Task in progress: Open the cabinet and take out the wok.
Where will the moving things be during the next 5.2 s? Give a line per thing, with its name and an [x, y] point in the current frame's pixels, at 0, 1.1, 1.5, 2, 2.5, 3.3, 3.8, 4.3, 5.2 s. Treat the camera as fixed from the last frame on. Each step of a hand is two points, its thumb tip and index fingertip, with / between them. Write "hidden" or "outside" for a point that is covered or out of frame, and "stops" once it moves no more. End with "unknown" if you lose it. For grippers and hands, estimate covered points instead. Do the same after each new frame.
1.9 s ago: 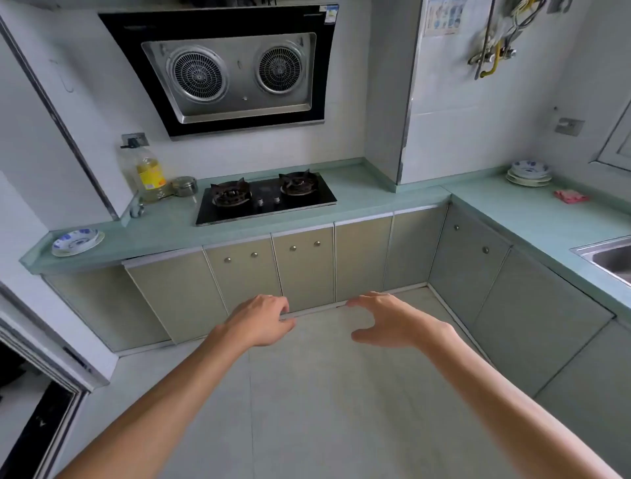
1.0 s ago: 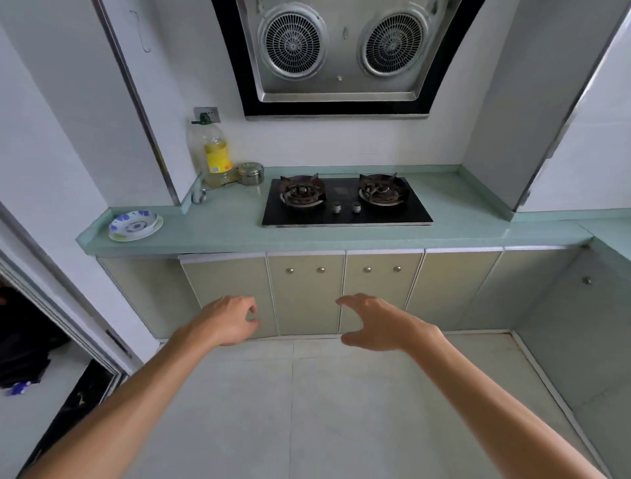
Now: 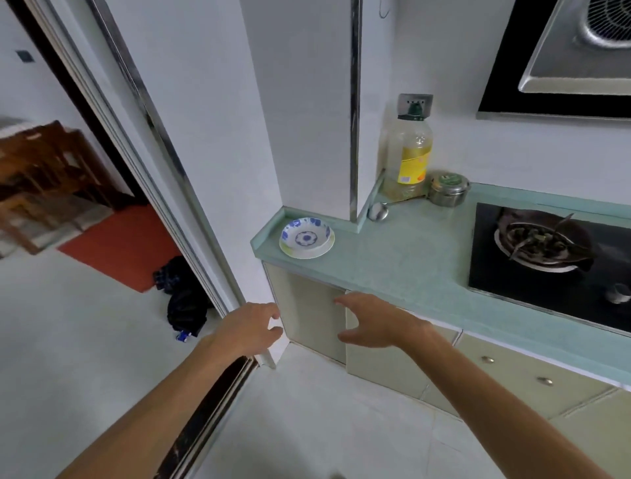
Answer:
black wok with long handle: hidden hidden hidden hidden [370, 332] [370, 332] [370, 332] [370, 332] [383, 328]
beige cabinet door: [308, 314] [308, 314] [302, 312] [300, 312] [280, 316] [254, 320] [225, 321] stops
beige cabinet door: [389, 363] [389, 363] [396, 344] [400, 346] [405, 366] [423, 396] [455, 408] stops
left hand: [281, 325]/[277, 315] [307, 282]/[311, 285] [328, 279]/[329, 273] [323, 294]/[328, 288] [293, 326]/[290, 321] [214, 340]/[209, 329] [270, 369]/[275, 358] [323, 348]/[325, 345] [360, 333]/[361, 331]
right hand: [340, 333]/[335, 296] [338, 298]/[344, 298] [351, 298]/[359, 293] [349, 315]/[357, 307] [351, 347]/[351, 345] [396, 440]/[413, 437] [357, 434]/[366, 425] [368, 386]/[365, 381] [369, 343]/[377, 345]

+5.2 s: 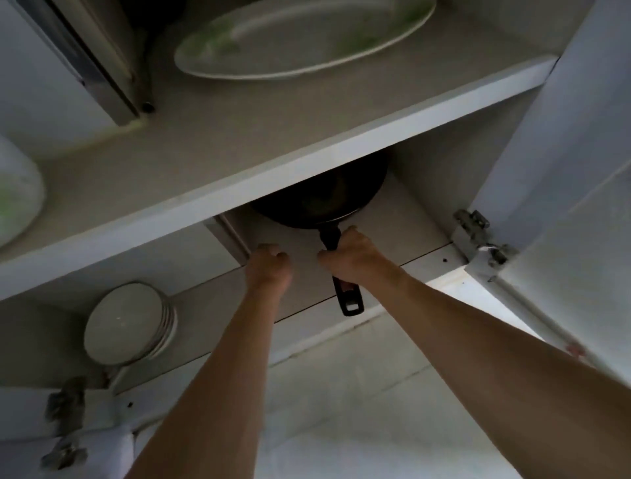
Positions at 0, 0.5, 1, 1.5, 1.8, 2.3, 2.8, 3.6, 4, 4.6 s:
black wok with long handle: [320, 193] [329, 207] [372, 282] hidden hidden hidden hidden hidden hidden hidden
left hand: [279, 255]/[278, 249] [281, 244]/[279, 250] [306, 350]/[299, 325] outside unknown
right hand: [320, 253]/[337, 246] [358, 293]/[363, 304] [445, 467]/[453, 475] unknown

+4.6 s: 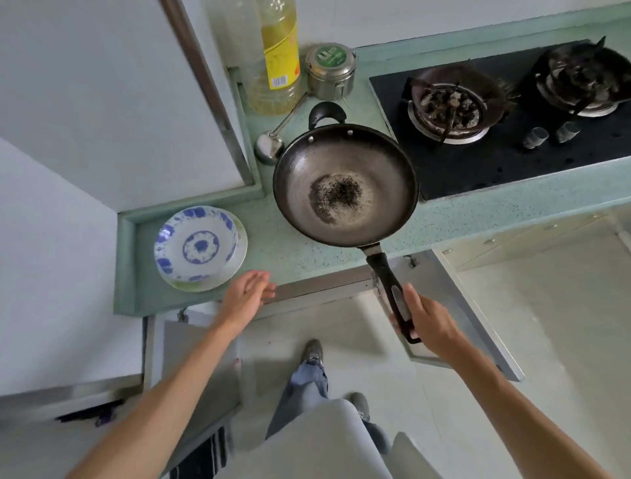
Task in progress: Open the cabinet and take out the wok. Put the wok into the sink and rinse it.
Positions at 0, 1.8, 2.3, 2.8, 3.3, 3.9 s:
black wok with long handle: [345, 186] [347, 187] [347, 187] [343, 189] [341, 190] [399, 175]
beige cabinet door: [187, 380] [240, 304] [237, 298] stops
beige cabinet door: [458, 311] [358, 280] [348, 281] stops
left hand: [268, 275]/[272, 278] [276, 308]/[269, 298] [281, 302]/[279, 290] [290, 224]/[294, 231] [298, 226]/[295, 219] [355, 207]/[353, 201]
right hand: [404, 284]/[399, 319] [340, 302]/[333, 294] [334, 300]/[335, 278] [368, 256]/[375, 232] [377, 283]/[377, 289] [438, 296]/[443, 315]

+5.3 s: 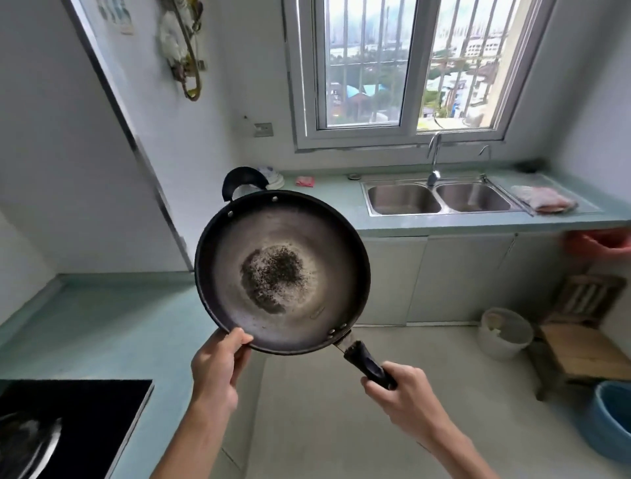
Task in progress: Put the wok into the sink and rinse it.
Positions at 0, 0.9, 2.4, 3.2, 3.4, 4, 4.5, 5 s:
black wok with long handle: [282, 273] [366, 192] [406, 204] stops
left hand: [250, 335]/[241, 331] [356, 203]/[351, 197] [385, 200]/[381, 204] [398, 174]/[392, 174] [428, 144]/[425, 143] [444, 147]/[442, 145] [443, 148]/[441, 145] [434, 149]/[431, 149]
right hand: [369, 382]/[391, 392] [419, 237]/[431, 240] [416, 210]/[421, 208] [425, 196]/[429, 203] [436, 189]/[437, 194] [441, 179]/[438, 183] [441, 173]/[438, 177] [436, 190]/[433, 195]

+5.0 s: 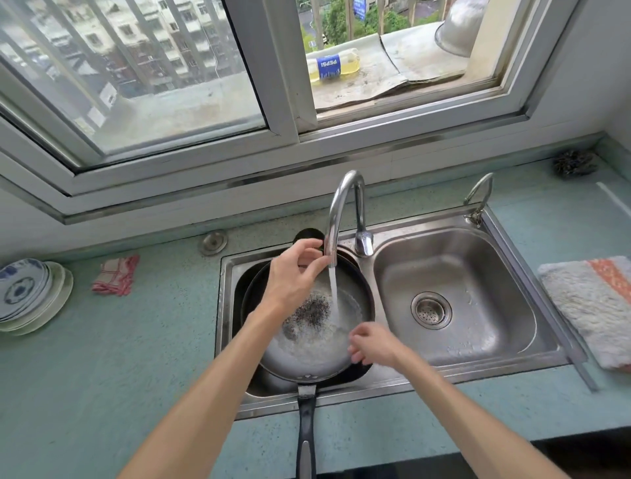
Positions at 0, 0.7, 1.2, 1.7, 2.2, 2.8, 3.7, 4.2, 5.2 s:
black wok with long handle: [309, 318] [314, 311] [319, 314] [326, 317] [327, 317] [323, 317] [308, 319] [303, 323] [301, 322]
curved chrome faucet spout: [343, 200] [348, 212] stops
left hand: [329, 257]/[325, 243] [264, 353]/[255, 352] [269, 364]/[262, 363] [277, 362]/[269, 364] [276, 366]/[272, 363] [269, 365]/[265, 357] [258, 364]/[259, 344] [250, 359]/[247, 337] [251, 361]/[238, 336]
right hand: [354, 339]/[350, 343] [294, 430]/[295, 437] [287, 431]/[293, 444] [288, 434]/[295, 444] [289, 429]/[292, 443] [296, 430]/[295, 449] [296, 435]/[300, 456] [290, 444]/[296, 464] [292, 448]/[301, 462]

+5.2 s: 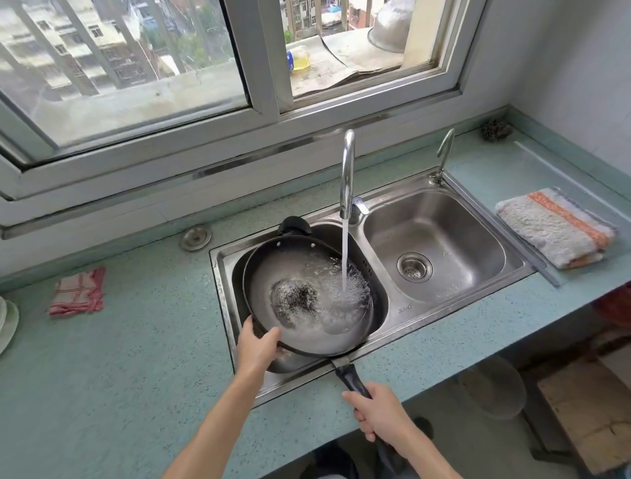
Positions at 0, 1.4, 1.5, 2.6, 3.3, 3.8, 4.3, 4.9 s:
black wok with long handle: [309, 295] [323, 290] [322, 290] [326, 301] [321, 308] [321, 306] [327, 300] [312, 292]
left hand: [278, 332]/[253, 316] [300, 355]/[301, 340] [299, 356]/[301, 339] [287, 347]/[278, 334] [284, 350]/[279, 342] [287, 343]/[272, 336] [293, 350]/[293, 339] [298, 340]/[281, 324]
right hand: [344, 397]/[357, 405] [348, 391]/[367, 404] [348, 392]/[367, 403] [370, 395]/[395, 393] [353, 367]/[371, 376] [363, 387]/[396, 386] [387, 411]/[410, 400] [399, 373]/[415, 365]

